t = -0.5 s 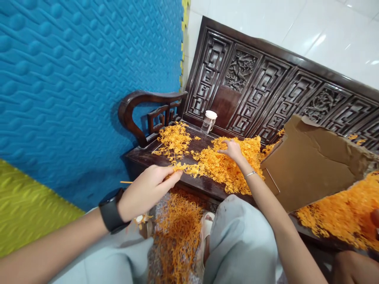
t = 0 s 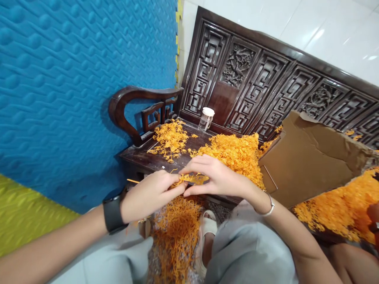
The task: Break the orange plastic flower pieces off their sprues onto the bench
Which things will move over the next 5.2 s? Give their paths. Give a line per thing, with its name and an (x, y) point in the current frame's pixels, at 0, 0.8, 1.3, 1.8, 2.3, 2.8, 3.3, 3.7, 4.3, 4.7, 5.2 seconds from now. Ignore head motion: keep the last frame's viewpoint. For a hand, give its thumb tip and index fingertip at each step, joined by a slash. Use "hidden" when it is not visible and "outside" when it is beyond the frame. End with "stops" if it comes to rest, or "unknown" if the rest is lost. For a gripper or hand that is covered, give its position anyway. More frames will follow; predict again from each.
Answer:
orange plastic flower sprue: (181, 181) (195, 183) (208, 194) (190, 184) (194, 182) (186, 190) (170, 195) (170, 176) (166, 179) (168, 171) (174, 194)
left hand: (186, 184)/(178, 197) (209, 183)/(199, 199) (225, 173)/(217, 202) (199, 163)/(200, 165) (202, 187)/(200, 152) (196, 194)/(200, 164) (187, 195)/(179, 205) (173, 182)/(180, 178) (180, 173)/(160, 182) (176, 162)/(157, 183) (183, 195)/(157, 216)
right hand: (186, 195)/(182, 176) (230, 163)/(232, 172) (222, 144)/(223, 145) (224, 136)/(224, 141) (190, 175)/(191, 166) (190, 185)/(197, 183) (210, 202)/(219, 204) (221, 165)/(224, 169) (221, 146)/(224, 149) (214, 136)/(211, 147) (216, 183)/(220, 192)

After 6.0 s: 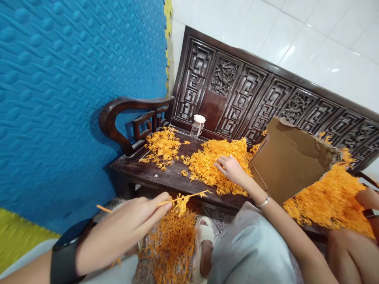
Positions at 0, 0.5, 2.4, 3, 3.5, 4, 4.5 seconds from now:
orange plastic flower sprue: (166, 204) (166, 184) hidden hidden (172, 190) (171, 197) (181, 188)
left hand: (167, 210)/(171, 212) (179, 181)/(176, 193) unknown
right hand: (214, 163)/(218, 167) (210, 144)/(212, 144) (207, 149)/(207, 152) (187, 179)/(182, 168) (190, 191)/(185, 173) (207, 177)/(210, 186) (209, 161)/(211, 169)

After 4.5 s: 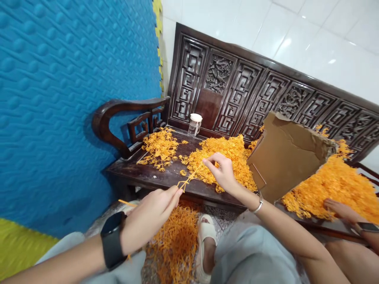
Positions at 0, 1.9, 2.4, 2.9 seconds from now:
orange plastic flower sprue: hidden hidden (157, 143) (166, 103)
right hand: (204, 160)/(207, 168) (191, 154)/(187, 154) (157, 145)/(155, 144) (165, 111)/(169, 113)

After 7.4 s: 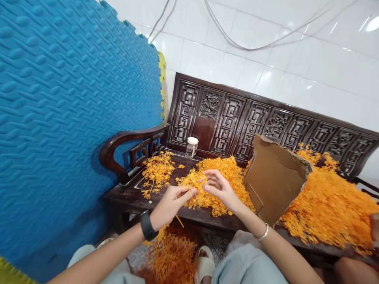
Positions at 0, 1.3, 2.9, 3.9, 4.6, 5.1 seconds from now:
orange plastic flower sprue: (188, 186) (189, 228) (175, 204) (169, 215) (181, 212) (183, 236)
left hand: (198, 190)/(197, 201) (192, 227)/(189, 246) (180, 197)/(179, 208) (172, 217)/(163, 231) (191, 203)/(186, 214) (190, 227)/(181, 243)
right hand: (206, 186)/(204, 177) (213, 217)/(218, 223) (201, 173)/(198, 173) (218, 183)/(216, 184) (191, 190)/(185, 191) (194, 224)/(200, 228)

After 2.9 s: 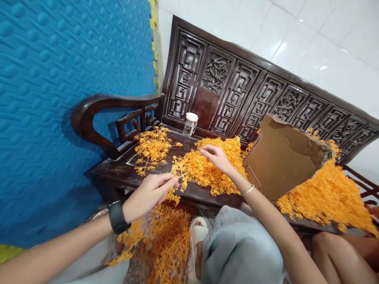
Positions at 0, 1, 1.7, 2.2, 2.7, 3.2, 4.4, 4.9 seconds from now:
orange plastic flower sprue: (173, 185) (167, 198) (180, 194) (183, 220) (163, 226) (179, 211) (181, 205) (181, 216)
left hand: (180, 179)/(178, 190) (170, 200)/(160, 214) (192, 185)/(185, 196) (191, 212)/(180, 226) (170, 222)/(158, 237) (192, 201)/(184, 207) (184, 207)/(181, 216) (181, 218)/(182, 228)
right hand: (202, 152)/(199, 152) (221, 164)/(218, 165) (192, 171)/(184, 171) (196, 208)/(202, 212) (218, 171)/(217, 172) (213, 154)/(206, 148) (205, 200)/(212, 207) (207, 209)/(216, 217)

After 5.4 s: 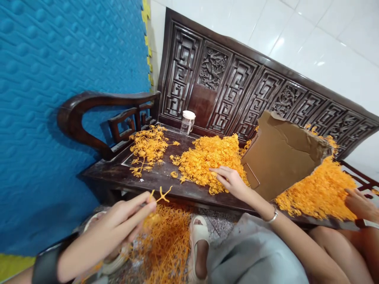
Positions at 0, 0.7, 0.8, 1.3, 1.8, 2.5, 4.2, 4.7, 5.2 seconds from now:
orange plastic flower sprue: (174, 216) (168, 211) (169, 210) (177, 197) (185, 203) (181, 232) (138, 261) hidden hidden
right hand: (216, 175)/(210, 175) (205, 146)/(201, 144) (205, 145)/(200, 143) (202, 144)/(195, 145) (205, 195)/(210, 200) (214, 240)/(229, 239) outside (221, 282)/(218, 283) (206, 176)/(200, 176)

